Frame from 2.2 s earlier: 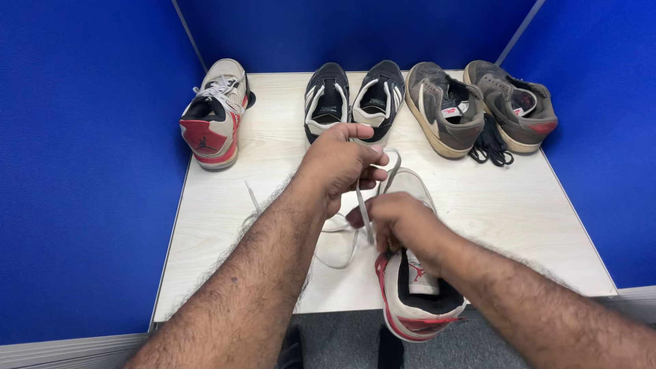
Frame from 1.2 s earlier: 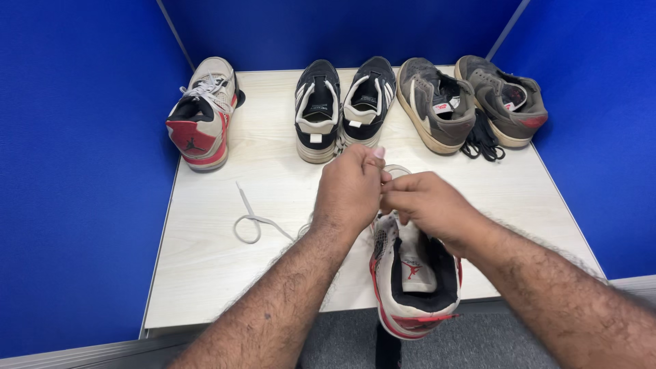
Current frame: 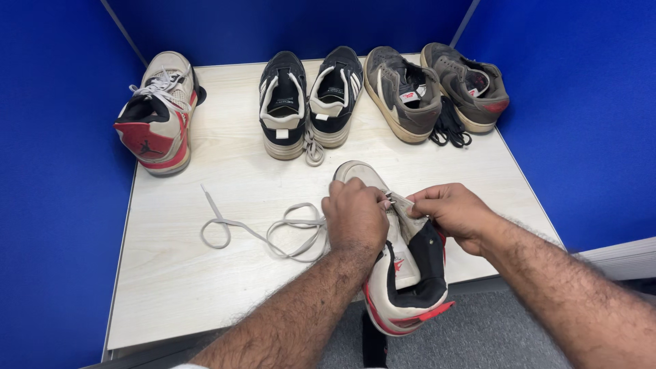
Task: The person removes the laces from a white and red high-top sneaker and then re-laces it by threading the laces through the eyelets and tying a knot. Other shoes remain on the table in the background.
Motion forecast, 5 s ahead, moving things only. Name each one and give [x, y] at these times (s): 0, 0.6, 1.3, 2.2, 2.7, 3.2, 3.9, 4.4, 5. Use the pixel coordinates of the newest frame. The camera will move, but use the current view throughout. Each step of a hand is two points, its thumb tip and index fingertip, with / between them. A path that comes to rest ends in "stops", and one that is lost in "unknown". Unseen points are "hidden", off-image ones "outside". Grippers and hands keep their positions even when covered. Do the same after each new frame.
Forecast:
white and red high-top sneaker: [398, 251] [393, 250] [392, 249] [391, 247] [391, 246] [391, 247] [391, 247] [378, 239] [372, 241]
light grey shoelace: [295, 230] [288, 226] [289, 224] [287, 222] [286, 221] [286, 221] [287, 222] [368, 193] [343, 206]
left hand: [384, 208]/[381, 208] [382, 217]/[381, 213] [381, 210]/[377, 210] [378, 203]/[377, 205] [381, 204]/[378, 209] [382, 208]/[380, 210] [380, 207]/[379, 209] [342, 208]/[325, 171] [326, 237]/[329, 248]
right hand: [414, 211]/[406, 209] [399, 211]/[398, 213] [399, 200]/[393, 209] [405, 215]/[398, 222] [401, 215]/[396, 208] [396, 208]/[395, 206] [396, 204]/[395, 203] [526, 161]/[525, 162] [389, 186]/[391, 188]

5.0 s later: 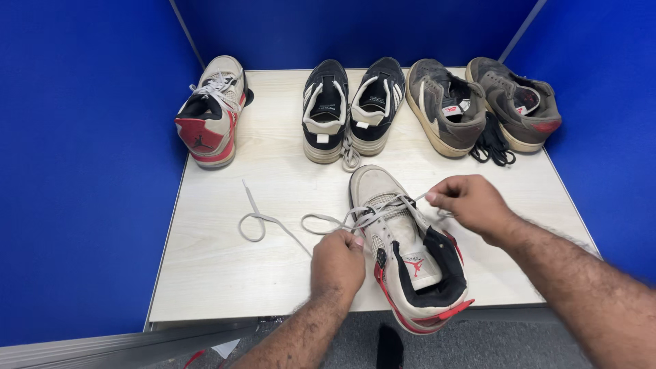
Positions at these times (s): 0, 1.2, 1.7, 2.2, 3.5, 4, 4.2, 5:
white and red high-top sneaker: [408, 250] [404, 234] [406, 237] stops
light grey shoelace: [379, 212] [389, 190] [398, 192] [401, 193] [402, 195] stops
left hand: [360, 240]/[362, 251] [336, 209]/[339, 204] [371, 203]/[369, 195] [378, 198]/[372, 200] [386, 204]/[377, 200] [386, 207]/[377, 203] [385, 202]/[374, 201] [388, 205]/[380, 202]
right hand: [428, 197]/[429, 200] [498, 205]/[499, 208] [429, 195]/[427, 198] [433, 193]/[428, 198] [423, 199]/[424, 199] [418, 204]/[421, 203] [420, 203]/[424, 202] [422, 201]/[422, 203]

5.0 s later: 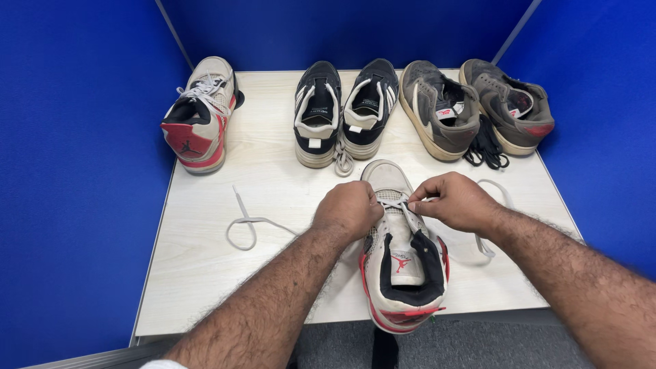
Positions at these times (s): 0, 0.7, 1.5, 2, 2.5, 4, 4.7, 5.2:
light grey shoelace: [395, 204] [392, 206] [389, 201] [380, 195] [394, 202] [382, 209] [385, 209] [332, 213]
left hand: [378, 212]/[369, 209] [376, 213]/[372, 212] [376, 135]/[381, 148] [387, 141]/[377, 160] [367, 150]/[363, 162] [389, 225]/[374, 235] [379, 213]/[372, 217] [197, 202]/[184, 211]
right hand: [412, 207]/[411, 208] [410, 214]/[414, 211] [477, 139]/[456, 124] [417, 158]/[404, 145] [487, 133]/[485, 133] [395, 222]/[400, 218] [388, 226]/[389, 220] [397, 225]/[401, 196]

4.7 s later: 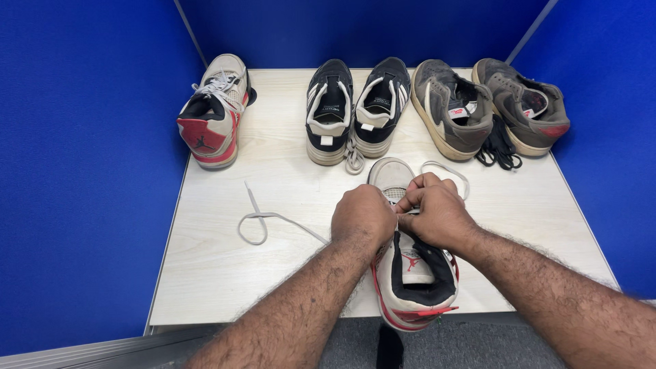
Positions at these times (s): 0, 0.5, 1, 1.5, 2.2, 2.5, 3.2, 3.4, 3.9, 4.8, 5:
white and red high-top sneaker: [409, 246] [408, 245] [410, 245] [411, 231] stops
light grey shoelace: [397, 207] [343, 211] [391, 209] [326, 213] [401, 200] [397, 200] [316, 185] [374, 188] [396, 195] [367, 203] [410, 195]
left hand: [391, 211]/[383, 215] [211, 197]/[199, 205] [371, 214]/[369, 215] [216, 231]/[206, 231] [378, 205]/[371, 200] [376, 215]/[368, 219] [421, 164]/[419, 182] [360, 179]/[364, 192] [391, 132]/[367, 128] [360, 117]/[365, 129] [404, 192]/[406, 189]
right hand: [399, 224]/[400, 218] [408, 223]/[413, 195] [409, 223]/[417, 188] [425, 208]/[441, 178] [426, 217]/[446, 180] [425, 214]/[447, 181] [434, 121]/[410, 158] [467, 114]/[459, 131] [415, 147]/[400, 161] [439, 171]/[434, 169] [420, 212]/[438, 207]

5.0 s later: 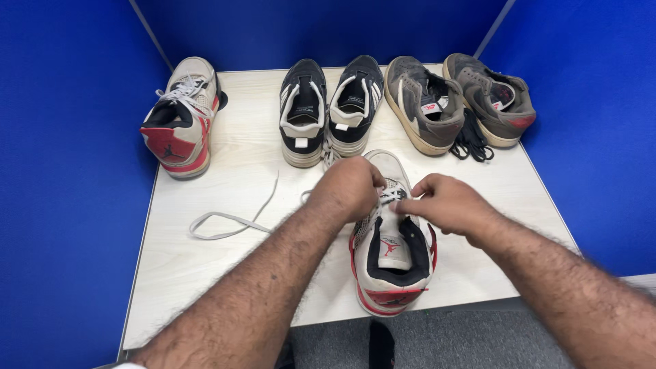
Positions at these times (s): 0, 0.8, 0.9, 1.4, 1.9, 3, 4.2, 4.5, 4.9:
light grey shoelace: [387, 195] [318, 224] [317, 226] [322, 228] [322, 229] [370, 199] stops
left hand: [381, 192]/[383, 188] [400, 207]/[392, 209] [401, 210]/[389, 212] [394, 203]/[390, 206] [395, 208]/[393, 208] [350, 219]/[344, 222] [350, 208]/[340, 209] [346, 207]/[341, 210] [362, 208]/[352, 200]
right hand: [398, 210]/[416, 204] [416, 205]/[407, 212] [422, 203]/[407, 208] [416, 213]/[408, 206] [409, 205]/[407, 206] [407, 204]/[415, 204] [402, 197]/[406, 200] [413, 200]/[416, 206] [394, 203]/[395, 198]

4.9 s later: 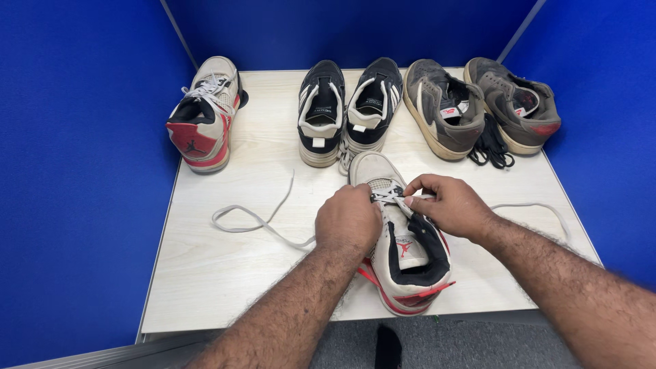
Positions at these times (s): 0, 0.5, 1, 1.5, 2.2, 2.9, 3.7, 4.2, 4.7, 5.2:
white and red high-top sneaker: [399, 235] [398, 239] [402, 242] [402, 242] [402, 242] [399, 241] [401, 247] stops
light grey shoelace: [387, 198] [388, 204] [343, 201] [395, 202] [398, 202] [393, 203] [319, 217] [392, 213] [391, 211] [341, 212]
left hand: [375, 207]/[365, 199] [371, 216]/[356, 205] [435, 161]/[438, 185] [415, 147]/[402, 173] [412, 160]/[400, 140] [382, 205]/[373, 210] [396, 229]/[379, 226] [386, 224]/[384, 224] [387, 215]/[383, 222] [204, 185]/[211, 195]
right hand: [407, 204]/[407, 199] [425, 215]/[432, 212] [494, 103]/[452, 102] [425, 162]/[415, 173] [417, 172]/[411, 158] [405, 211]/[408, 206] [403, 231]/[407, 228] [401, 233]/[402, 229] [392, 228]/[398, 225] [410, 229]/[424, 210]

